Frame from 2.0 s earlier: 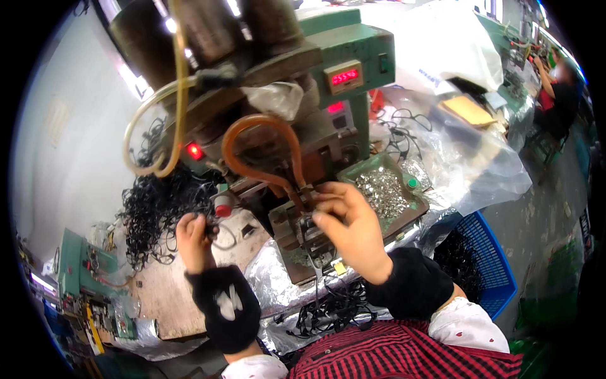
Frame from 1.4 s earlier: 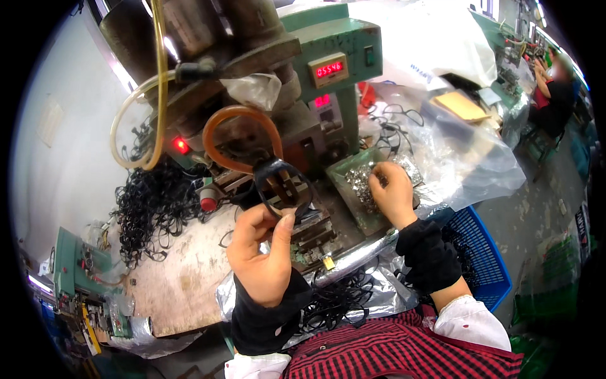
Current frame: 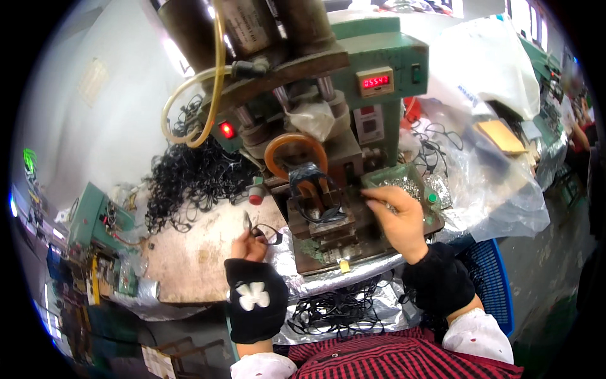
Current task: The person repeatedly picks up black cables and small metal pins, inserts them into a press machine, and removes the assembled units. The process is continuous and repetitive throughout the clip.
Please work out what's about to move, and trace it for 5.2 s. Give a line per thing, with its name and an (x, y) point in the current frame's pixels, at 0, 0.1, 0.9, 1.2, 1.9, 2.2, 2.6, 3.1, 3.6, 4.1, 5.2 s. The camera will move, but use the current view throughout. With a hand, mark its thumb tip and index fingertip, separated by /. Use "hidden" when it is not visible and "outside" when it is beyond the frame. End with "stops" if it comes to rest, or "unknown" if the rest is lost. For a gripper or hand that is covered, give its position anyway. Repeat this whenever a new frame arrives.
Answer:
black plastic eyeglass frame: (262, 232) (265, 236) (232, 191) (313, 192) (365, 189) (365, 189) (365, 189) (352, 193) hidden hidden hidden
bunch of black eyeglass frames: hidden hidden hidden hidden hidden (271, 190) (265, 206) (242, 215) (232, 218) (245, 209) (232, 213)
left hand: (247, 226)/(251, 227) (251, 230)/(255, 230) (238, 209)/(230, 200) (316, 220)/(304, 209) (314, 244)/(301, 230) (244, 186)/(260, 189) (240, 208)/(246, 209) (233, 223)/(221, 217) (276, 197)/(275, 191) (237, 212)/(241, 200) (238, 224)/(240, 223)
right hand: (374, 205)/(369, 192) (362, 201)/(361, 184) (337, 230)/(344, 187) (421, 229)/(427, 218) (406, 189)/(406, 184) (402, 197)/(402, 189) (429, 213)/(428, 207) (350, 203)/(356, 184) (342, 219)/(345, 186) (407, 194)/(403, 181) (404, 197)/(406, 194)

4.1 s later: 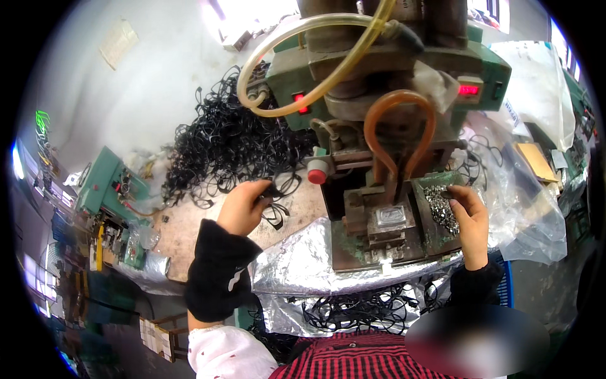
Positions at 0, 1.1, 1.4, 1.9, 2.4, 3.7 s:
black plastic eyeglass frame: hidden (286, 229) (363, 195) (378, 190) (412, 193) (366, 238)
left hand: (268, 201)/(274, 187) (269, 214)/(271, 213) (374, 235)/(363, 223) (389, 226)/(383, 214) (268, 214)/(267, 210) (289, 198)/(284, 188)
right hand: (453, 203)/(450, 189) (447, 205)/(449, 202) (452, 202)/(455, 198) (440, 197)/(441, 191) (471, 209)/(468, 203) (390, 216)/(401, 185)

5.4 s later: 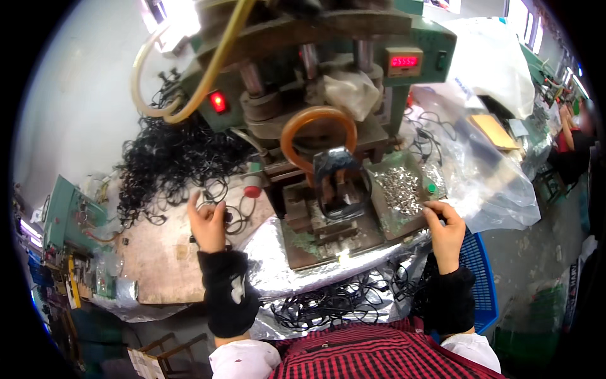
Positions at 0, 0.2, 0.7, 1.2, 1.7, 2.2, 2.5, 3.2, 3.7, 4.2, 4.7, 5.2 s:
black plastic eyeglass frame: (342, 184) (342, 184) (320, 198) hidden hidden hidden hidden hidden hidden hidden hidden hidden
black plastic eyeglass frame: (216, 204) (222, 203) (192, 196) (322, 181) (322, 188) (324, 183) (324, 183) (313, 187) hidden hidden hidden hidden
black plastic eyeglass frame: hidden hidden hidden hidden (251, 216) (231, 210) (215, 203) (187, 208) (321, 181) (362, 179) (352, 176) (352, 176)
black plastic eyeglass frame: hidden hidden hidden hidden hidden hidden hidden hidden hidden hidden (195, 237) (189, 223)
left hand: (219, 204)/(207, 196) (230, 203)/(225, 194) (208, 211)/(200, 201) (324, 217)/(314, 206) (312, 237)/(308, 223) (240, 213)/(237, 210) (227, 215)/(226, 212) (213, 219)/(199, 206) (326, 220)/(313, 209) (335, 230)/(327, 216) (191, 242)/(180, 244) (180, 220)/(179, 214)
right hand: (422, 210)/(423, 204) (389, 198)/(388, 188) (338, 199)/(345, 164) (399, 192)/(405, 185) (383, 188)/(381, 180) (393, 180)/(396, 177) (426, 213)/(428, 206) (341, 198)/(345, 170) (400, 194)/(405, 184) (406, 175)/(406, 170) (395, 178)/(395, 172) (427, 210)/(427, 205)

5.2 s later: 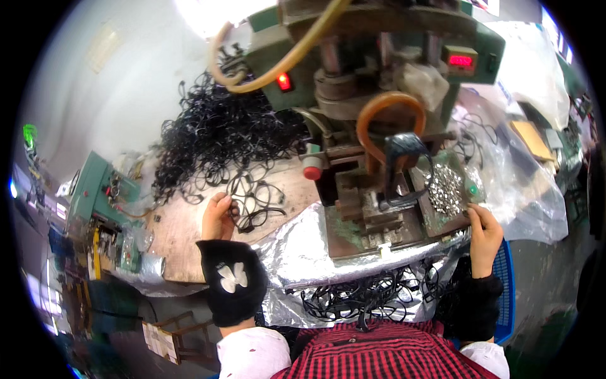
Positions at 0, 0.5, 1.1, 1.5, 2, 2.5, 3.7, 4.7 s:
black plastic eyeglass frame: (406, 171) (391, 177) hidden hidden hidden hidden hidden hidden
black plastic eyeglass frame: (233, 202) (264, 185) (267, 170) (282, 146) (387, 169) (391, 176) (379, 174) hidden
black plastic eyeglass frame: hidden hidden hidden hidden hidden (294, 205) (274, 187) (370, 167)
left hand: (224, 197)/(224, 192) (269, 197)/(264, 191) (291, 185)/(278, 182) (300, 174)/(288, 166) (386, 203)/(374, 192) (389, 213)/(380, 199) (269, 191)/(273, 185) (385, 201)/(378, 192)
right hand: (469, 212)/(469, 207) (405, 177)/(404, 168) (389, 189)/(397, 170) (387, 200)/(404, 161) (449, 208)/(456, 202) (432, 178)/(435, 169) (407, 186)/(407, 169) (448, 184)/(453, 180)

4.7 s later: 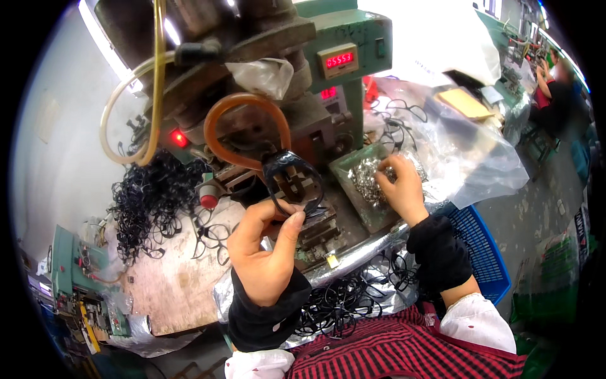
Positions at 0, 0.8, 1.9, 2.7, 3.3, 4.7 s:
black plastic eyeglass frame: (293, 185) (305, 184) (294, 201) hidden hidden hidden
black plastic eyeglass frame: (218, 237) (229, 231) (192, 231) (297, 183) (305, 269) (305, 269)
black plastic eyeglass frame: hidden hidden hidden (202, 225) (200, 227) (278, 194)
left hand: (299, 217)/(290, 210) (226, 236)/(227, 227) (188, 245)/(182, 241) (302, 216)/(292, 207) (210, 233)/(201, 235) (286, 226)/(272, 218)
right hand: (381, 177)/(385, 172) (365, 172)/(366, 168) (309, 204)/(311, 174) (376, 170)/(378, 168) (360, 178)/(359, 172) (377, 188)/(378, 176)

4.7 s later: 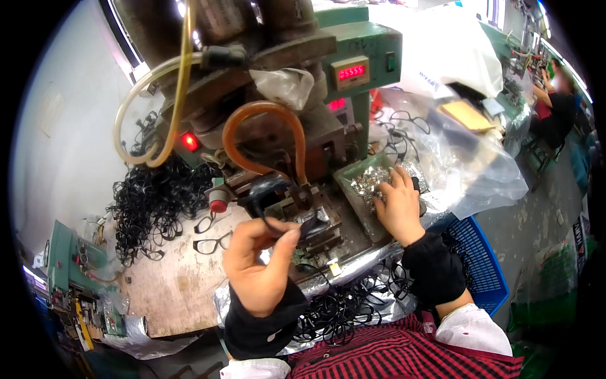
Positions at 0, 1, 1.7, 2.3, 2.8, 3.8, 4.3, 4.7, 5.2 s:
black plastic eyeglass frame: (280, 204) (315, 194) (297, 200) (314, 264) hidden hidden hidden hidden hidden
black plastic eyeglass frame: (209, 220) (209, 220) (219, 223) (236, 223) (300, 193) (334, 194) (302, 200) (304, 252) hidden
black plastic eyeglass frame: (215, 244) (215, 244) hidden hidden hidden (226, 244) (236, 241) (201, 222) (301, 193)
left hand: (290, 235)/(277, 227) (197, 248)/(203, 235) (233, 238)/(229, 236) (244, 240)/(234, 238) (306, 225)/(296, 219) (228, 254)/(227, 251) (235, 244)/(233, 243) (213, 244)/(206, 239) (306, 225)/(300, 218)
right hand: (377, 198)/(378, 187) (374, 182)/(375, 179) (328, 208)/(324, 197) (337, 212)/(333, 184) (370, 197)/(373, 193) (412, 210)/(409, 205) (322, 209)/(324, 187) (317, 234)/(314, 196) (383, 187)/(388, 184)

